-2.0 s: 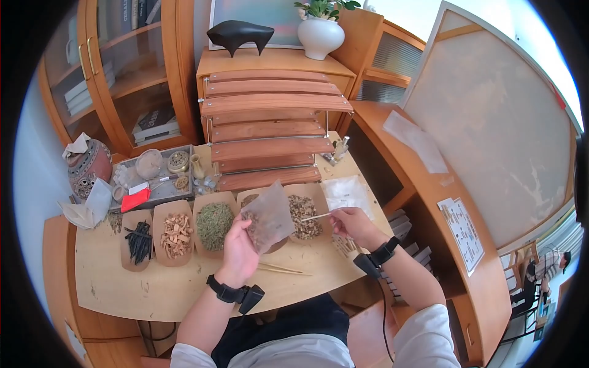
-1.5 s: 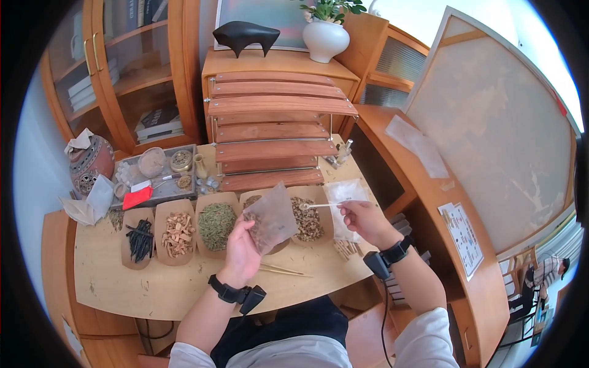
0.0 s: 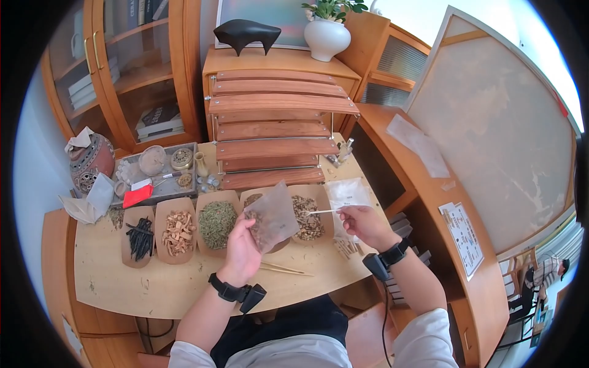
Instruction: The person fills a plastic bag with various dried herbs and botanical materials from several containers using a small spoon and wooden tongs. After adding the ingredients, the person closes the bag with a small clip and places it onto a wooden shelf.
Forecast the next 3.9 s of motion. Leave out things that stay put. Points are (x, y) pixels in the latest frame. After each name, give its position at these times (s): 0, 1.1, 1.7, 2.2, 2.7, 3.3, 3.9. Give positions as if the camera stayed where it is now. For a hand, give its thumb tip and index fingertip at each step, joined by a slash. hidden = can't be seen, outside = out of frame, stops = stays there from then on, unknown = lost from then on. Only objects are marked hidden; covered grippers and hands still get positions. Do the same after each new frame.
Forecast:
small long-handled spoon: (324, 212) (317, 216) (323, 217) (319, 214) (312, 203) (318, 214) (323, 200)
right hand: (344, 208)/(339, 214) (338, 216)/(332, 218) (340, 214)/(335, 221) (339, 212)/(334, 217) (342, 198)/(332, 204) (334, 211)/(330, 219) (346, 200)/(340, 204)

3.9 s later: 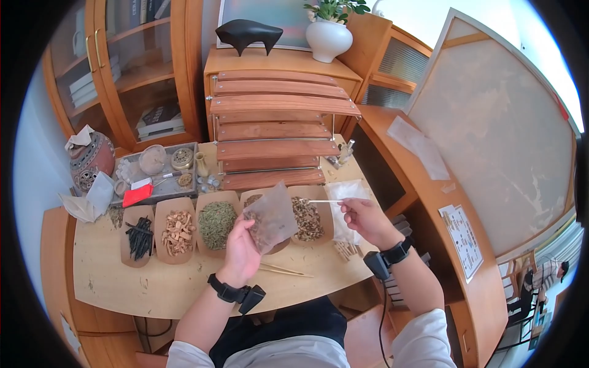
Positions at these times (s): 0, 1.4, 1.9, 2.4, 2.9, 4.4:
small long-handled spoon: (324, 201) (321, 207) (311, 204) (317, 214) (326, 201) (328, 196)
right hand: (346, 201)/(340, 205) (339, 205)/(334, 211) (339, 200)/(330, 210) (335, 212)/(330, 216) (344, 200)/(338, 202) (351, 196)/(343, 202)

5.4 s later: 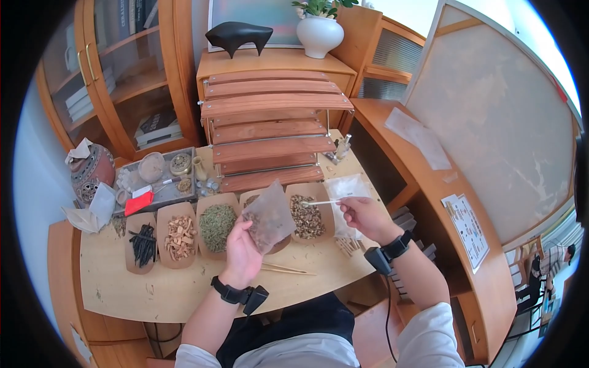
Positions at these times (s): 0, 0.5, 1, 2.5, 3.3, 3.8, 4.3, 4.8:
small long-handled spoon: (323, 202) (324, 199) (333, 213) (322, 195) (320, 218) (317, 195) (330, 211) (319, 219)
right hand: (344, 200)/(339, 206) (349, 196)/(342, 203) (356, 209)/(349, 212) (348, 192)/(341, 199) (337, 214)/(333, 220) (343, 191)/(337, 200) (352, 205)/(346, 210) (337, 214)/(332, 222)

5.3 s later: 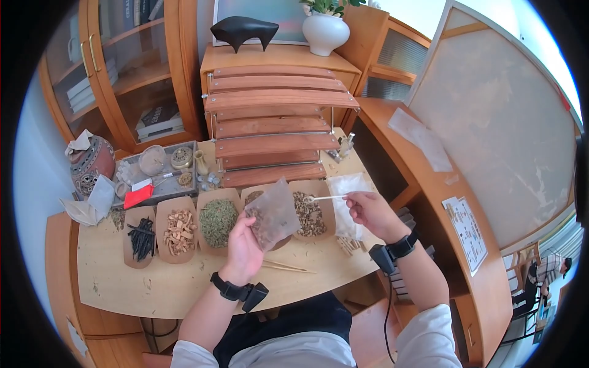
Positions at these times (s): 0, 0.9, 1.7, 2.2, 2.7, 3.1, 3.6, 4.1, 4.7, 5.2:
small long-handled spoon: (329, 198) (328, 219) (327, 195) (329, 194) (339, 212) (340, 213) (319, 215) (325, 211) (322, 209) (311, 197)
left hand: (253, 218)/(262, 201) (253, 217)/(263, 201) (253, 217)/(264, 201) (248, 216)/(260, 199) (241, 210)/(258, 196) (240, 216)/(255, 202) (249, 209)/(263, 202) (252, 212)/(266, 202) stops
right hand: (351, 195)/(346, 201) (346, 211)/(341, 219) (350, 191)/(344, 199) (355, 192)/(347, 197) (366, 210)/(358, 215) (367, 212)/(359, 217) (337, 210)/(332, 213) (342, 205)/(337, 211) (341, 205)/(336, 212) (338, 190)/(333, 202)

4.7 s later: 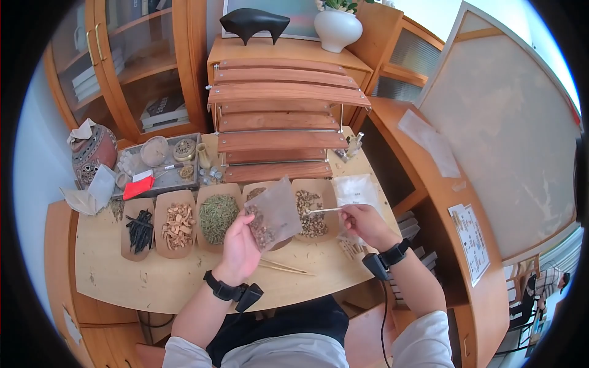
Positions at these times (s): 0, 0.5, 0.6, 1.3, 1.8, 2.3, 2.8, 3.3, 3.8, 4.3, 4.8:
small long-handled spoon: (326, 210) (315, 198) (313, 200) (322, 206) (326, 203) (322, 211) (325, 192) (333, 198) (322, 216) (331, 198) (324, 195)
right hand: (346, 206)/(340, 213) (344, 192)/(338, 205) (343, 193)/(336, 204) (342, 203)/(337, 207) (348, 199)/(342, 203) (341, 206)/(336, 214) (351, 188)/(346, 198) (359, 196)/(351, 200) (342, 211)/(338, 219) (354, 197)/(347, 203) (354, 194)/(345, 200)

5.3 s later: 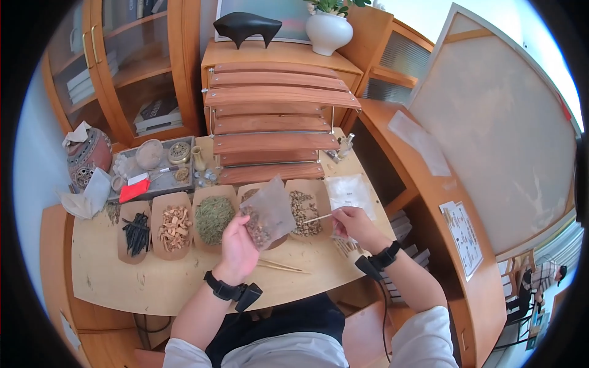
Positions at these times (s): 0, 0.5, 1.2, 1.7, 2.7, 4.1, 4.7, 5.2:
small long-handled spoon: (318, 218) (320, 211) (321, 192) (314, 215) (316, 194) (317, 217) (308, 197) (317, 215)
right hand: (336, 213)/(332, 221) (341, 208)/(336, 214) (347, 190)/(338, 194) (332, 210)/(329, 218) (345, 194)/(336, 199) (339, 213)/(335, 220) (338, 192)/(330, 199) (337, 211)/(332, 217)

